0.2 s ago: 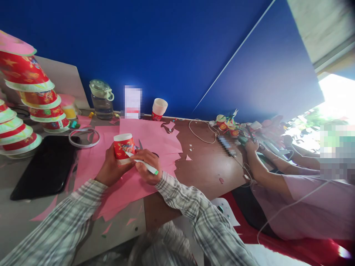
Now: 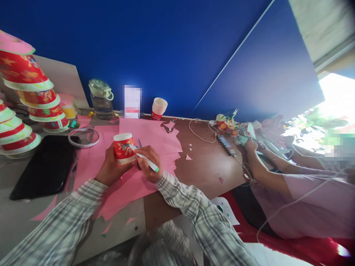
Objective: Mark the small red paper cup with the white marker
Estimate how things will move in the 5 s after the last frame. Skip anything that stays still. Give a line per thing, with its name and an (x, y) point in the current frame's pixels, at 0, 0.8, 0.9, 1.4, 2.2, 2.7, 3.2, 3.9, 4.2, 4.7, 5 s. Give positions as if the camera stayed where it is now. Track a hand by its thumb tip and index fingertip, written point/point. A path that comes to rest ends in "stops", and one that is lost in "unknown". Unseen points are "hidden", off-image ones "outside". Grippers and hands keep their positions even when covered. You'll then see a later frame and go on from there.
white marker: (145, 160) (146, 162) (147, 159) (149, 160) (150, 154) (150, 159) (149, 159) stops
right hand: (141, 159)/(135, 152) (142, 158)/(135, 156) (143, 156)/(137, 151) (143, 155)/(137, 153) (145, 150)/(141, 147) (144, 154)/(139, 155) (143, 156)/(137, 155) (142, 156)/(136, 157) stops

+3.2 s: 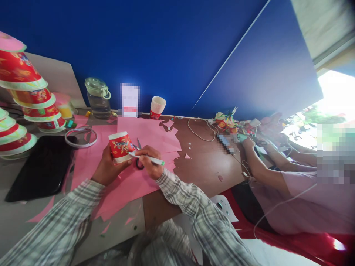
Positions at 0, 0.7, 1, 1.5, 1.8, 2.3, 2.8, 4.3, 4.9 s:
white marker: (147, 158) (147, 159) (146, 158) (145, 159) (144, 159) (148, 151) (147, 151) (149, 149) (152, 148)
right hand: (141, 155)/(135, 155) (140, 156)/(134, 157) (140, 156)/(134, 155) (138, 157)/(133, 156) (138, 157)/(132, 157) (144, 151)/(141, 142) (143, 149)/(140, 143) (146, 147)/(142, 144) (149, 144)/(145, 142)

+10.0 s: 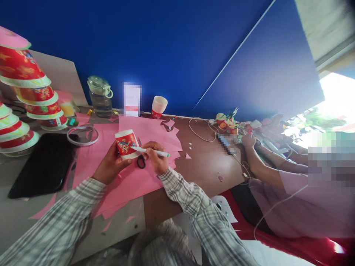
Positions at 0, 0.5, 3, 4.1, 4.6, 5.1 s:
white marker: (150, 151) (153, 147) (153, 151) (155, 151) (157, 146) (158, 146)
left hand: (134, 160)/(130, 140) (130, 160)/(129, 140) (124, 160)/(127, 141) (123, 160)/(126, 141) unknown
right hand: (148, 149)/(142, 147) (151, 145)/(146, 143) (151, 148)/(146, 149) (152, 147)/(148, 150) (155, 142)/(150, 144) (156, 142)/(151, 145)

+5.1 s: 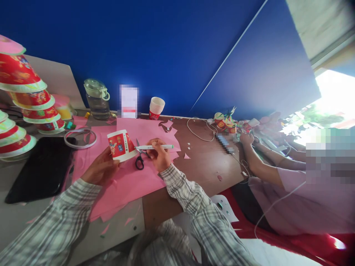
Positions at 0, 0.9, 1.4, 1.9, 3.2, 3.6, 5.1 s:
small red paper cup: hidden (119, 144) (120, 143) (120, 143) (120, 143) (120, 143) (103, 140)
white marker: (155, 147) (152, 149) (148, 153) (147, 154) (148, 153) (154, 147) (144, 147)
right hand: (153, 144)/(149, 146) (149, 146)/(146, 146) (144, 151)/(140, 149) (142, 152)/(138, 151) (143, 150)/(140, 149) (152, 143)/(148, 138) (137, 156)/(140, 139)

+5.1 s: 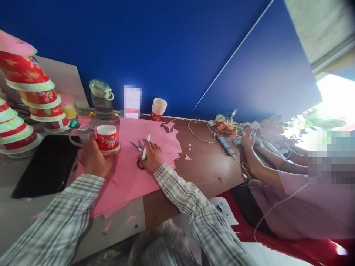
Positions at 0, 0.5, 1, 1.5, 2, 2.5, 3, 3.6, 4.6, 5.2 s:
white marker: (146, 147) (147, 147) (146, 148) (145, 151) (146, 150) (147, 147) (145, 146) (145, 145) (136, 142) (136, 142)
pink paper circle: hidden hidden hidden hidden hidden hidden hidden (134, 170) (127, 150) (125, 150)
right hand: (139, 155)/(143, 139) (139, 155)/(143, 139) (140, 156)/(142, 141) (141, 160)/(141, 144) (146, 159)/(141, 144) (147, 155)/(143, 141) (146, 156)/(142, 140) (147, 149)/(143, 138) (138, 152)/(133, 140) (135, 149)/(136, 138)

